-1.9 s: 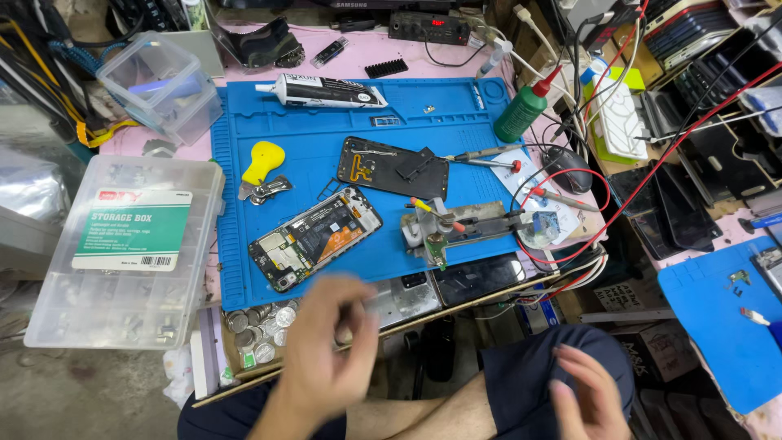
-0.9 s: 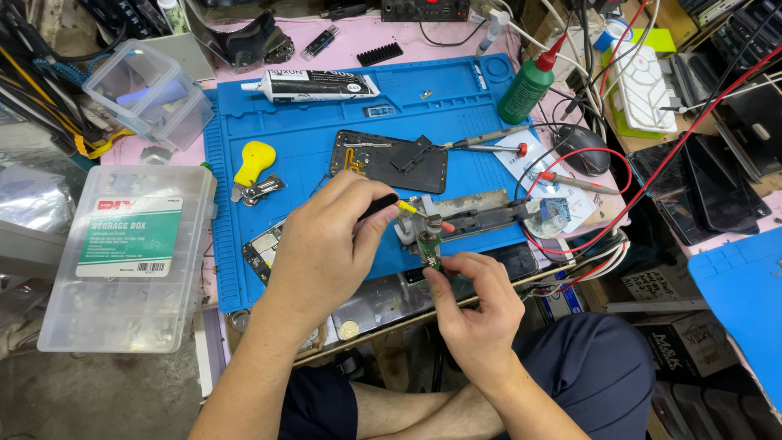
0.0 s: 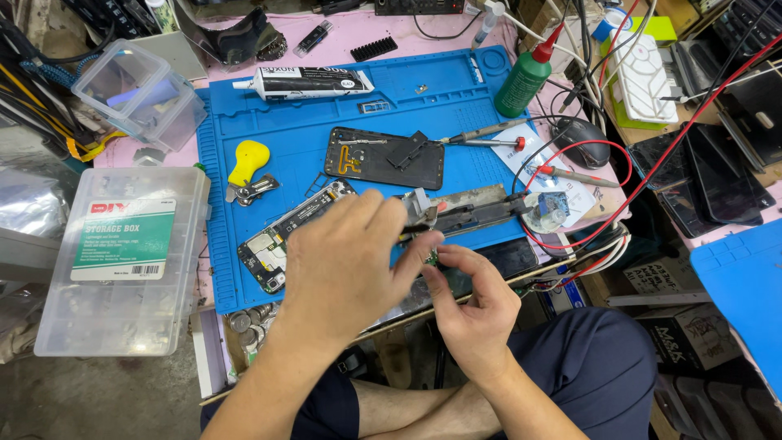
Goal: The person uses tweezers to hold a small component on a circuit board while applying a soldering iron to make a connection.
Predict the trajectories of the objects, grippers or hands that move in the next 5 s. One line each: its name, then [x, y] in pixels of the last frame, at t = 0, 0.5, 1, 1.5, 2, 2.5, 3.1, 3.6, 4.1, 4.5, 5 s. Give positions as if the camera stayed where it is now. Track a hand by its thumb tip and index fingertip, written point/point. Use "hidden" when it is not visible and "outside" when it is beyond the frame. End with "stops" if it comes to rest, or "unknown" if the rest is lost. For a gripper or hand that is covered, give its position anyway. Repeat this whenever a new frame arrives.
small green circuit board: [431, 257] [428, 252] [428, 255] [426, 249] [441, 246] [460, 290] [491, 396] [493, 430] [478, 426] [479, 435] outside
black tweezers: [413, 230] [419, 218] [426, 207] [419, 215] [377, 254] [412, 360] [382, 402] [378, 415] outside [353, 437] outside
metal board clamp with yellow and red handle: [430, 216] [440, 224] [443, 223] [438, 225] [410, 239] stops
left hand: [432, 240]/[391, 236] [412, 234]/[435, 197] [433, 236]/[411, 210] [407, 229]/[414, 206] [409, 280]/[401, 232] [440, 317]/[441, 297] [454, 391]/[450, 380] [453, 425]/[449, 407] [442, 425]/[442, 405] [435, 423]/[438, 405] outside/[442, 428]
right hand: [430, 271]/[445, 254] [429, 271]/[446, 256] [428, 270]/[443, 256] [430, 270]/[443, 254] [452, 268]/[460, 252] [485, 305]/[484, 290] [518, 388]/[502, 382] [532, 419]/[507, 412] outside/[490, 417] outside/[503, 438] outside/[511, 438]

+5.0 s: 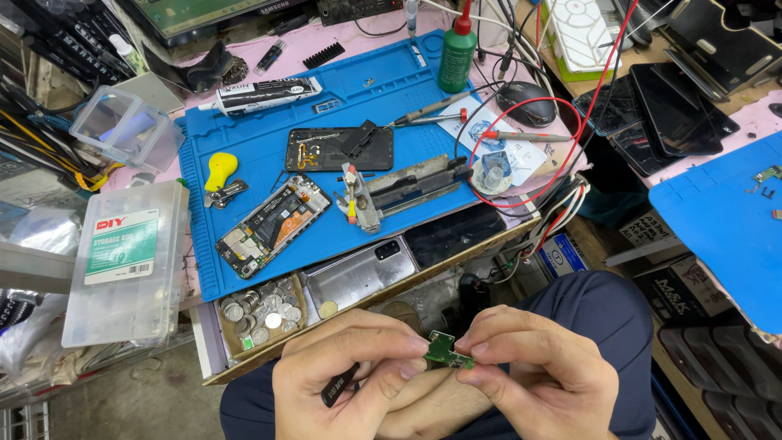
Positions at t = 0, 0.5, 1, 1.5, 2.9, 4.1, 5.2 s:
small green circuit board: [446, 352] [424, 323] [407, 292] [557, 328] outside outside outside
black tweezers: [341, 383] [337, 356] [349, 320] [512, 306] [643, 257] outside outside
left hand: [419, 361]/[414, 345] [403, 336]/[399, 312] [398, 316]/[394, 277] [536, 338]/[550, 314] [654, 279]/[651, 266] outside outside
right hand: [465, 375]/[482, 351] [444, 351]/[453, 328] [422, 323]/[439, 308] [608, 368]/[621, 343] outside outside outside

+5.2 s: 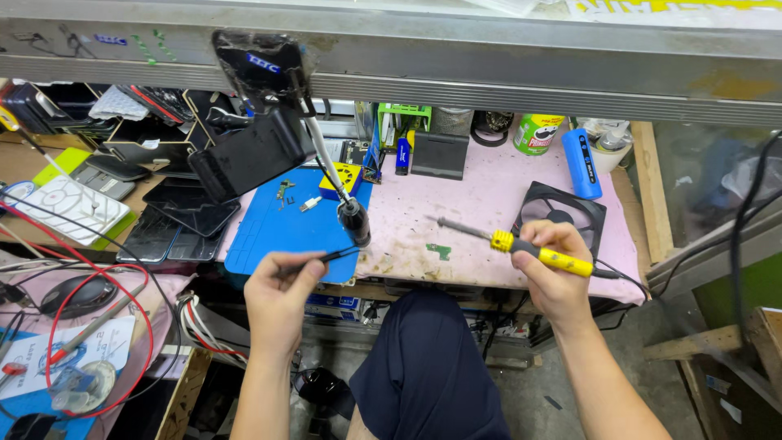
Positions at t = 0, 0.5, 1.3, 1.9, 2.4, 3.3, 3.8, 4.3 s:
black tweezers: [328, 257] [410, 287] [434, 257] [424, 278] [329, 293] outside [22, 408] [64, 398]
yellow soldering iron: [519, 246] [532, 246] [523, 209] [510, 228] [502, 241] hidden hidden [471, 246]
left hand: [319, 269]/[311, 262] [401, 294]/[401, 269] [417, 267]/[423, 239] [403, 280]/[410, 262] [325, 300]/[325, 292] outside [76, 408]/[9, 418] [93, 396]/[25, 401]
right hand: [522, 257]/[538, 245] [564, 251]/[544, 243] [531, 246]/[518, 231] [517, 256]/[522, 225] [508, 261]/[509, 236] unknown

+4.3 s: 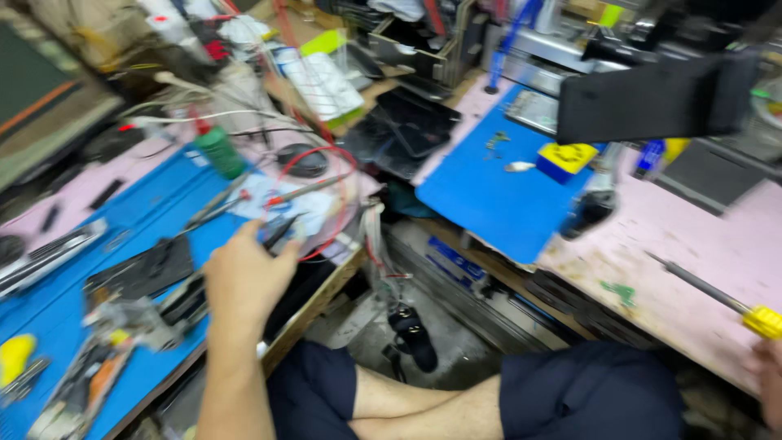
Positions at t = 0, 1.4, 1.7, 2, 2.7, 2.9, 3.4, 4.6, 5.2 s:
black tweezers: [279, 233] [513, 223] [493, 204] [493, 203] [586, 289] [606, 287] stops
yellow soldering iron: [751, 317] [768, 361] [767, 359] [767, 358] [765, 381] [771, 383] [757, 381] stops
round metal disc with clear plastic container: [283, 237] [525, 223] stops
left hand: [296, 244]/[256, 221] [533, 237]/[525, 194] [482, 198]/[475, 192] [480, 201]/[473, 192] [561, 283]/[562, 278] [583, 286]/[582, 277] [585, 285]/[586, 279] stops
right hand: [752, 325]/[769, 314] [764, 369]/outside [767, 369]/outside [766, 366]/outside [756, 385]/[779, 377] [765, 385]/outside [751, 385]/[773, 377] [740, 384]/[766, 370] [744, 387]/[768, 373]

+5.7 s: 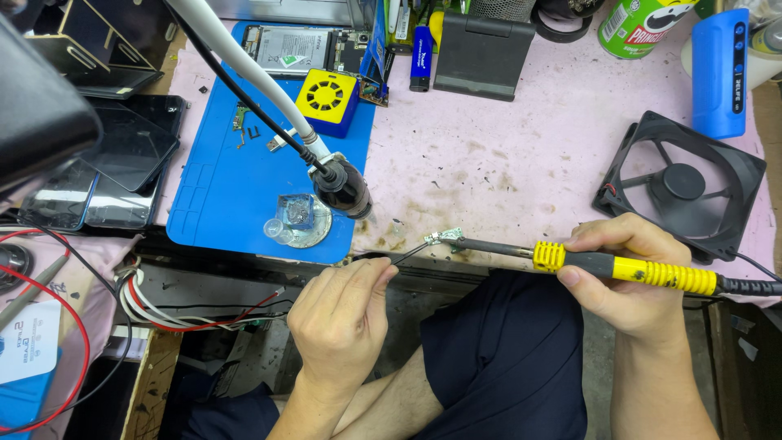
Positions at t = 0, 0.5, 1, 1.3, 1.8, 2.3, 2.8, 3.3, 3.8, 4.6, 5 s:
black tweezers: [407, 254] [407, 255] [407, 257] [408, 257] [411, 258] [191, 258] [255, 208] [268, 203] [274, 205] [277, 211] [279, 214]
yellow soldering iron: [571, 260] [568, 261] [568, 261] [571, 261] [580, 262] [576, 233] [575, 238] [570, 242] [570, 240] [573, 240] [576, 237]
left hand: [390, 266]/[382, 260] [391, 269]/[382, 263] [392, 269]/[383, 264] [392, 271]/[385, 263] [395, 270]/[387, 262] [177, 280]/[171, 267] [206, 210]/[230, 193] [234, 183]/[246, 178] [243, 196]/[254, 189] [245, 203]/[253, 196] [207, 180]/[204, 160]
right hand: [565, 269]/[579, 246] [565, 271]/[579, 246] [564, 271]/[578, 245] [566, 272]/[580, 251] [575, 270]/[587, 249] [574, 248]/[587, 223] [570, 250]/[583, 226] [569, 253]/[579, 223] [568, 253]/[581, 228] [572, 253]/[585, 228] [575, 251]/[588, 224]

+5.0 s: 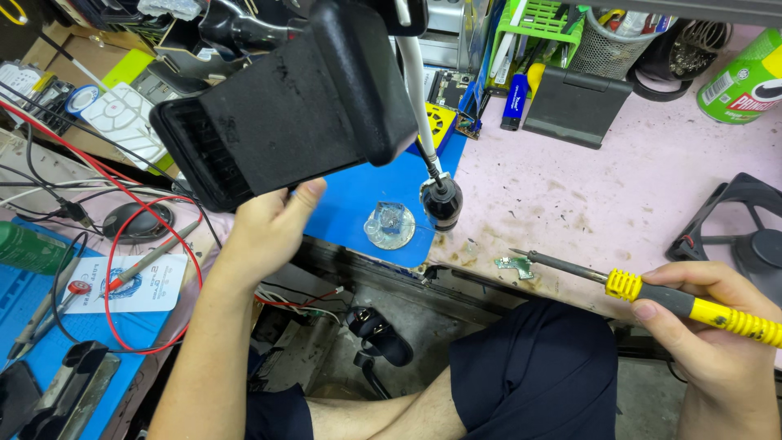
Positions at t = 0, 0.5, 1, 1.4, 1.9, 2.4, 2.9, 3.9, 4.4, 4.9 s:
black tweezers: [370, 218] [371, 221] [379, 241] [396, 263] [346, 232] [358, 248] [356, 241] [353, 234] [357, 232] [381, 274]
round metal disc with clear plastic container: [390, 224] [390, 226] [395, 234] [398, 250] [360, 233] [385, 230] stops
left hand: [320, 180]/[317, 165] [392, 248]/[391, 210] [384, 261]/[406, 221] [395, 274]/[388, 234] [376, 266]/[339, 197] [383, 248]/[364, 223] [341, 252]/[336, 236] [336, 246]/[334, 236] [337, 244]/[337, 232] [355, 289]/[352, 273]

